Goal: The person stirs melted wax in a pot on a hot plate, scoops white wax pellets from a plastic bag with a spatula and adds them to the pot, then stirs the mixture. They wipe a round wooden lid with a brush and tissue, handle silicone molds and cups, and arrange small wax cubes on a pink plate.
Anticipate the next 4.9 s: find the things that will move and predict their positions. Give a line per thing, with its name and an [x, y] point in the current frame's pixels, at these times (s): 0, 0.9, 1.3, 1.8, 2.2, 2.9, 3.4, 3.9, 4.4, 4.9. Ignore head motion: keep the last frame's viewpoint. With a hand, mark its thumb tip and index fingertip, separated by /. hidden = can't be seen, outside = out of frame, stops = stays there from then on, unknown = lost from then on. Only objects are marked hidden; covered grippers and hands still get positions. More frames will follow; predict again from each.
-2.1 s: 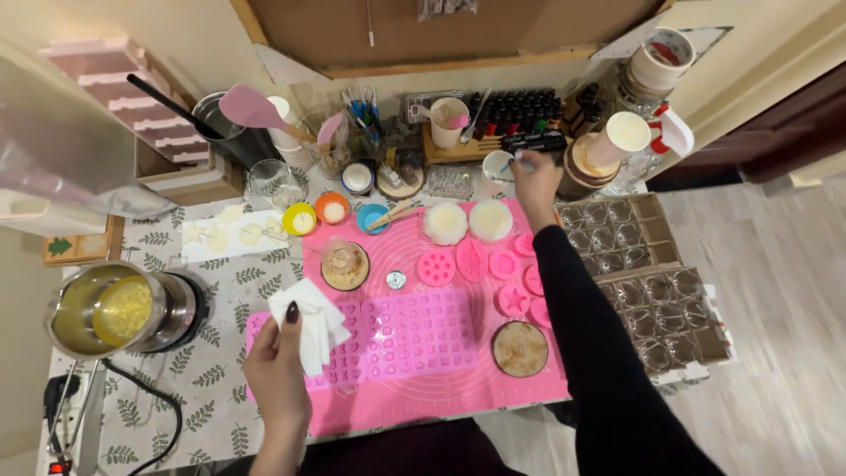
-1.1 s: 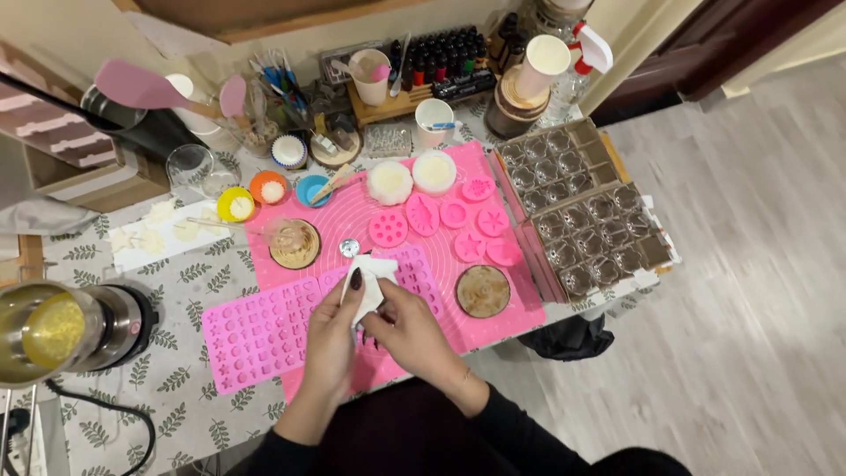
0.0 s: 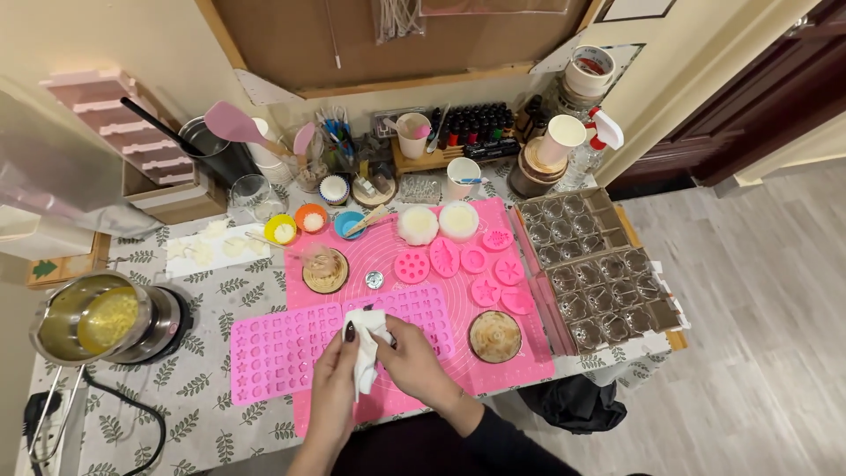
white tissue: [366, 344] [364, 363] [373, 324] [347, 337] [342, 324] [372, 316] [351, 336] [343, 323] [332, 319] [316, 354]
empty white paper cup: [562, 139] [499, 170] [392, 282] [364, 309] [359, 296] [386, 304] [409, 260] [430, 221] [449, 185] [449, 185]
white paper cup with blue tool: [461, 178] [461, 178] [461, 178] [461, 178] [455, 177] [368, 272] [453, 168] [453, 167] [452, 175] [452, 175]
left hand: [349, 342]/[356, 324] [374, 337]/[368, 355] [401, 320]/[356, 262] [376, 331]/[334, 283] [368, 317]/[326, 270] [398, 311]/[354, 267] [366, 312]/[339, 283] [319, 293]/[340, 301] [313, 308]/[321, 288] [299, 368]/[308, 359]
right hand: [371, 339]/[362, 327] [501, 207]/[502, 192] [410, 311]/[412, 292] [459, 193]/[503, 163] [449, 195]/[462, 160] [383, 319]/[332, 247] [455, 193]/[450, 153] [442, 186]/[459, 139] [366, 288]/[356, 282] [324, 342]/[321, 328]

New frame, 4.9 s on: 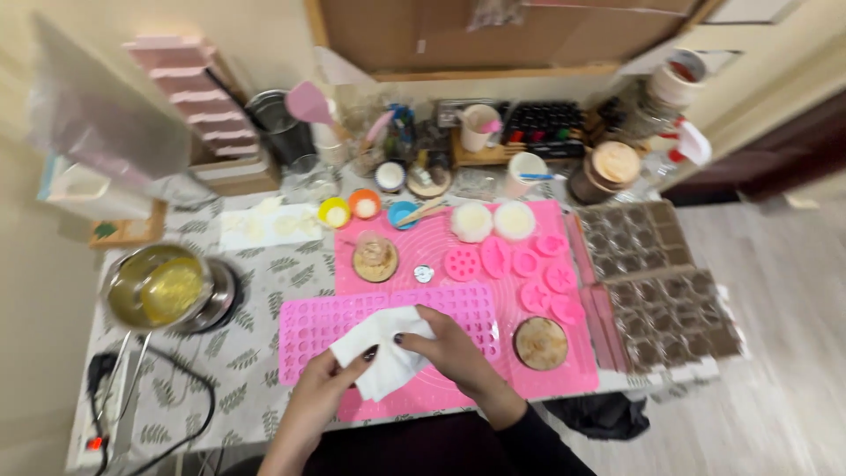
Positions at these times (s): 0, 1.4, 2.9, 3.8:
white tissue: [385, 348] [325, 381] [471, 402] [610, 309]
left hand: [366, 360]/[372, 351] [292, 374]/[309, 369] [457, 389]/[458, 382] [607, 310]/[608, 286]
right hand: [400, 339]/[393, 323] [358, 367]/[350, 358] [497, 398]/[494, 386] [633, 311]/[623, 302]

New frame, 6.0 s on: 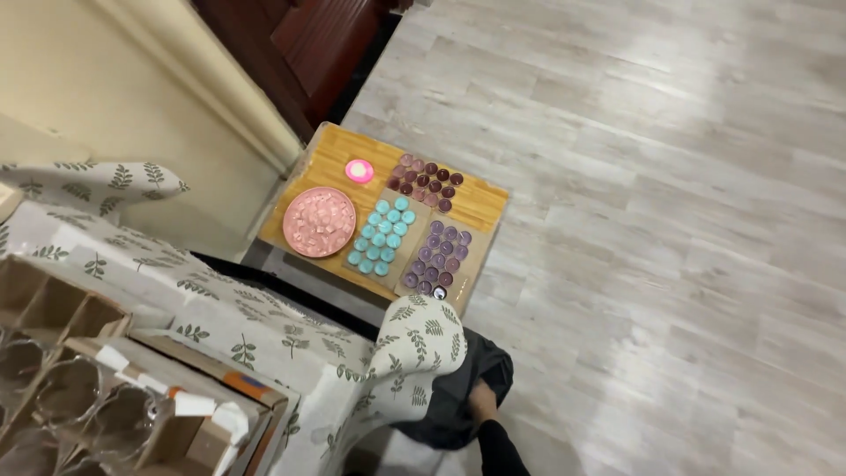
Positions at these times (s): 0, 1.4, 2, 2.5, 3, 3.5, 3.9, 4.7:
pink plate of clear cubes: [319, 221] [301, 252] [253, 250] [202, 262] outside outside outside outside
right hand: [469, 384]/[473, 377] [325, 255]/[334, 272] [282, 254]/[290, 271] [232, 287]/[255, 327] outside outside outside outside

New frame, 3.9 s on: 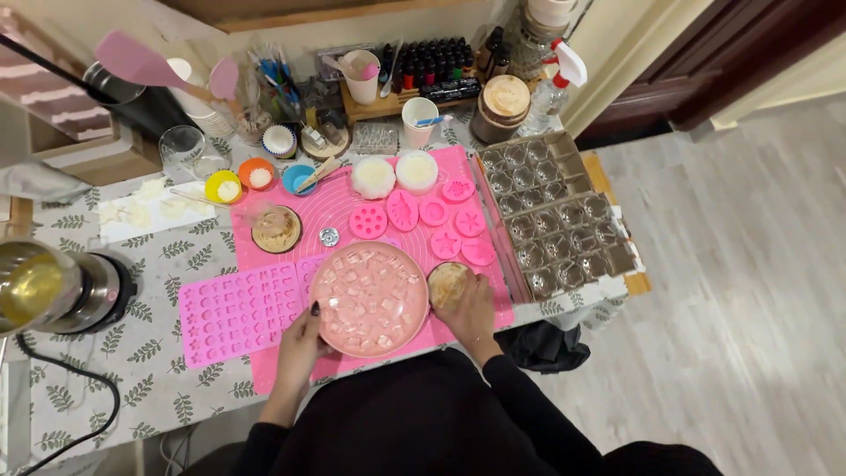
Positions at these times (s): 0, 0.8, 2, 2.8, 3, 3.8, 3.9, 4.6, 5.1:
empty white paper cup: [418, 128] hidden [390, 215] [331, 259] [303, 267] [271, 303] [269, 307] [273, 307] [285, 302]
white paper cup with blue tool: [419, 118] [425, 134] [431, 135] [421, 138] stops
pink plate of clear cubes: [369, 299] [377, 314] stops
round wooden lid: [451, 284] [445, 306] stops
left hand: [312, 307]/[327, 305] [330, 314]/[317, 303] [416, 205]/[385, 169] [352, 242]/[298, 221] [328, 257]/[285, 240] [251, 323]/[211, 293] [244, 330]/[205, 298] [239, 340]/[207, 307] [250, 337]/[219, 302]
right hand: [436, 310]/[471, 269] [424, 153]/[428, 107] [441, 130]/[425, 113] [423, 152]/[427, 102] [424, 142]/[436, 95] [328, 329]/[327, 307] [333, 325]/[339, 307] [333, 319]/[344, 318] [329, 321]/[339, 314]

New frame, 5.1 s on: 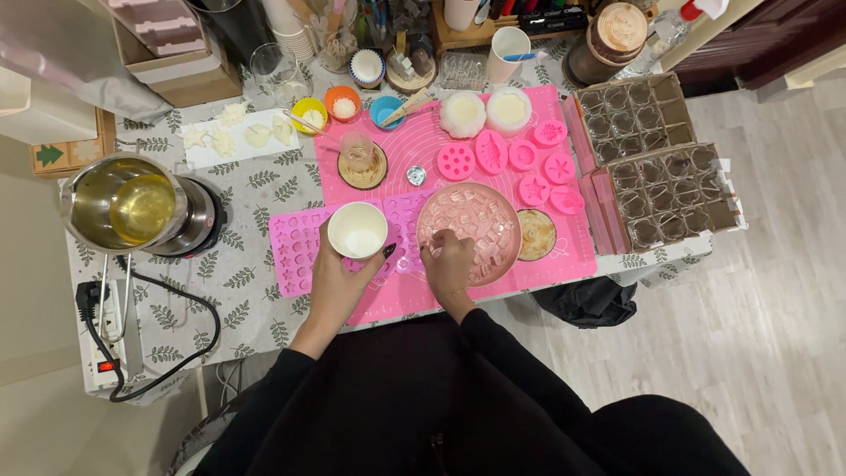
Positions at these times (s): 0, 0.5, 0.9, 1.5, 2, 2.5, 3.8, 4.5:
empty white paper cup: [357, 231] [376, 238] [387, 240] [387, 238] [389, 240] [376, 235] [377, 246] [363, 241]
small clear wax cube: hidden [437, 232] [448, 226] [446, 221] [458, 222] [455, 231] hidden hidden
left hand: [383, 253]/[347, 218] [392, 263]/[357, 213] [404, 267]/[369, 214] [404, 267]/[371, 213] [406, 270]/[372, 214] [394, 264]/[355, 213] [394, 267]/[360, 219] [386, 261]/[347, 215]
right hand: [425, 246]/[435, 239] [445, 234]/[446, 222] [457, 232]/[440, 211] [457, 230]/[438, 210] [467, 228]/[442, 205] [466, 231]/[455, 221] [432, 249]/[429, 241] [456, 245]/[456, 236]

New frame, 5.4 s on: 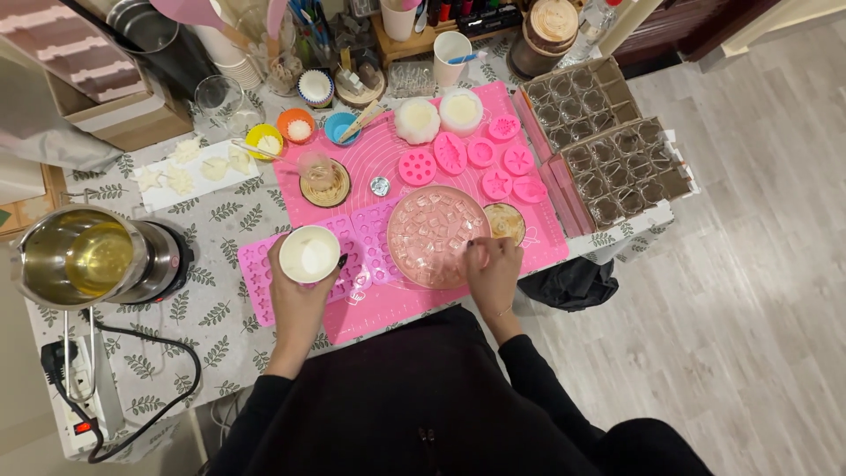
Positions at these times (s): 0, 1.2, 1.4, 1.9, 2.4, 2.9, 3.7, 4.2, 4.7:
empty white paper cup: [309, 255] [348, 254] [370, 265] [383, 267] [421, 192] [388, 140] [403, 133] stops
pink plate of clear cubes: [438, 237] [439, 178] [434, 171] [467, 187] [558, 237] [608, 166] [563, 178] [515, 191] [497, 202]
left hand: [339, 267]/[293, 233] [368, 281]/[343, 219] [381, 300]/[368, 232] [391, 303]/[388, 235] [436, 217]/[401, 180] [408, 146]/[366, 138] [479, 178]/[489, 166] [434, 212]/[442, 190] [408, 208]/[428, 184]
right hand: [470, 249]/[475, 247] [498, 228]/[485, 203] [493, 222]/[480, 195] [518, 232]/[504, 220] [611, 263]/[602, 269] [642, 200]/[637, 203] [623, 185]/[611, 193] [527, 208]/[535, 177] [498, 208]/[498, 192]

